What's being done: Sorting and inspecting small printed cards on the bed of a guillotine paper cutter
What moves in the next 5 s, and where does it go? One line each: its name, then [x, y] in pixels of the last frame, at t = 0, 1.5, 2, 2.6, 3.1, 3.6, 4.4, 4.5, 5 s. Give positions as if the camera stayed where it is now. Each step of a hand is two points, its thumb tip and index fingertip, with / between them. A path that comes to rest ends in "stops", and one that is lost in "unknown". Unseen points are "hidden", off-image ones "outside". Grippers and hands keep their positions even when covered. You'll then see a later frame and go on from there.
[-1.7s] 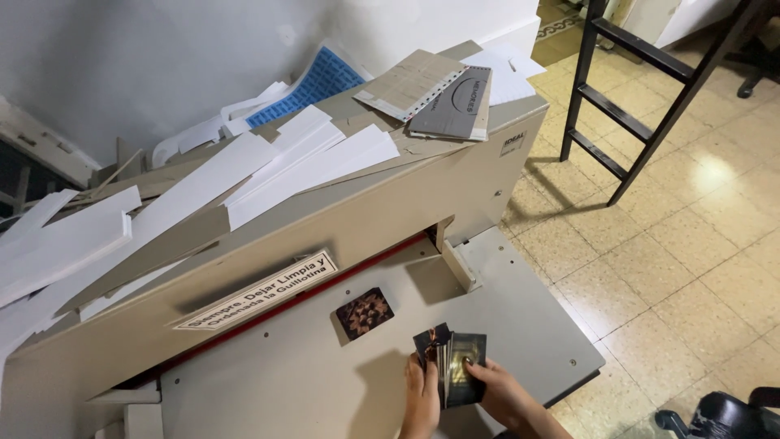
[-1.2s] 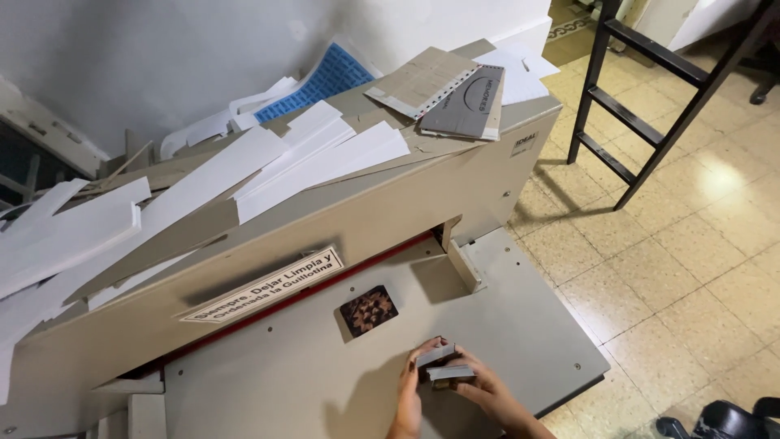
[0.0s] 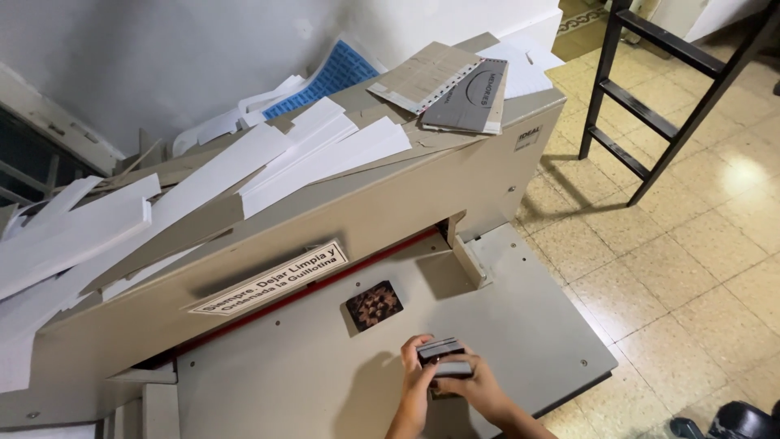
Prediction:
stack of green and gold cards: [452, 374] [535, 403] [477, 383] [536, 357] [528, 346] [535, 344] [515, 354] [482, 364] [526, 323]
stack of black and copper patterned cards: [438, 350] [467, 382] [445, 391] [484, 386] [494, 383] [459, 381] [471, 378] [461, 381] [468, 365]
left hand: [433, 361]/[428, 340] [450, 415]/[451, 357] [461, 419]/[431, 358] [461, 399]/[462, 374] [466, 382]/[474, 389] [471, 380]/[461, 387] [488, 378]/[482, 362] [485, 376]/[475, 376] [484, 368]/[480, 353]
right hand: [434, 382]/[430, 370] [517, 387]/[508, 383] [453, 374]/[457, 360] [523, 361]/[528, 352] [517, 354]/[512, 342] [527, 339]/[525, 330] [503, 363]/[509, 351] [483, 375]/[484, 362] [511, 319]/[511, 305]

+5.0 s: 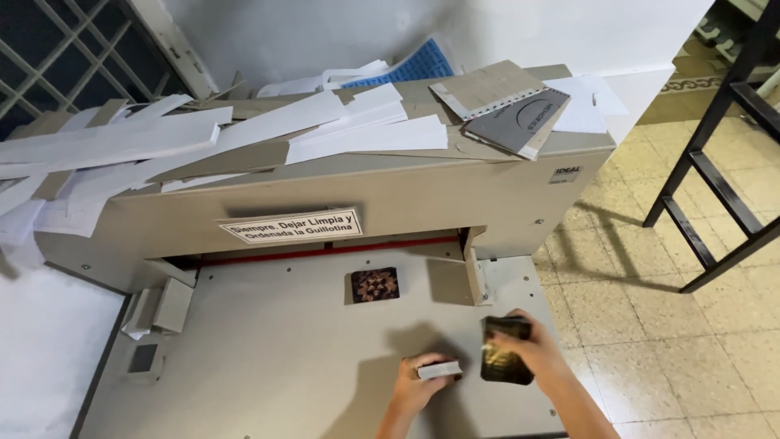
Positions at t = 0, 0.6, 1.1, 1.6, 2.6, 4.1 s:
stack of green and gold cards: [506, 350] [488, 368] [512, 367] [574, 423] outside [468, 355]
stack of black and copper patterned cards: [439, 370] [445, 377] [445, 371] [458, 360] [454, 359] hidden
left hand: [453, 378]/[454, 364] [460, 389]/[449, 362] [462, 384]/[448, 368] [461, 378]/[442, 363] [473, 350]/[461, 338] [467, 394]/[463, 309]
right hand: [492, 341]/[498, 329] [470, 348]/[486, 346] [499, 350]/[514, 347] [562, 394]/[561, 396] [561, 425]/[558, 425] [577, 422]/[569, 418]

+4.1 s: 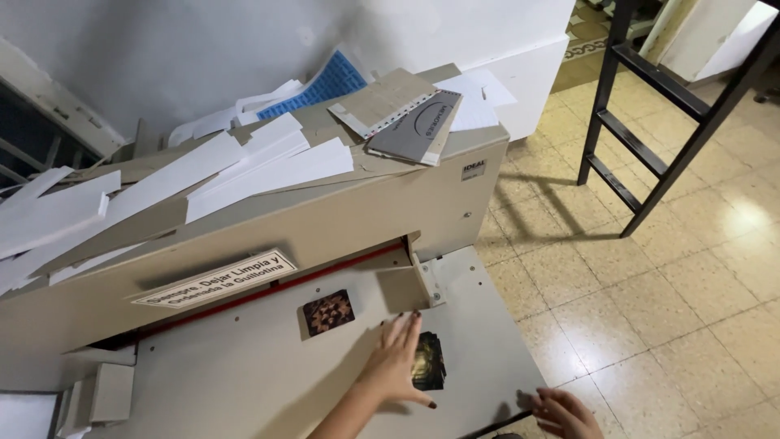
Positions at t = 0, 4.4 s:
left hand: [432, 400]/[414, 316] [412, 387]/[419, 340]
right hand: [540, 396]/[534, 393] [456, 416]/[502, 355]

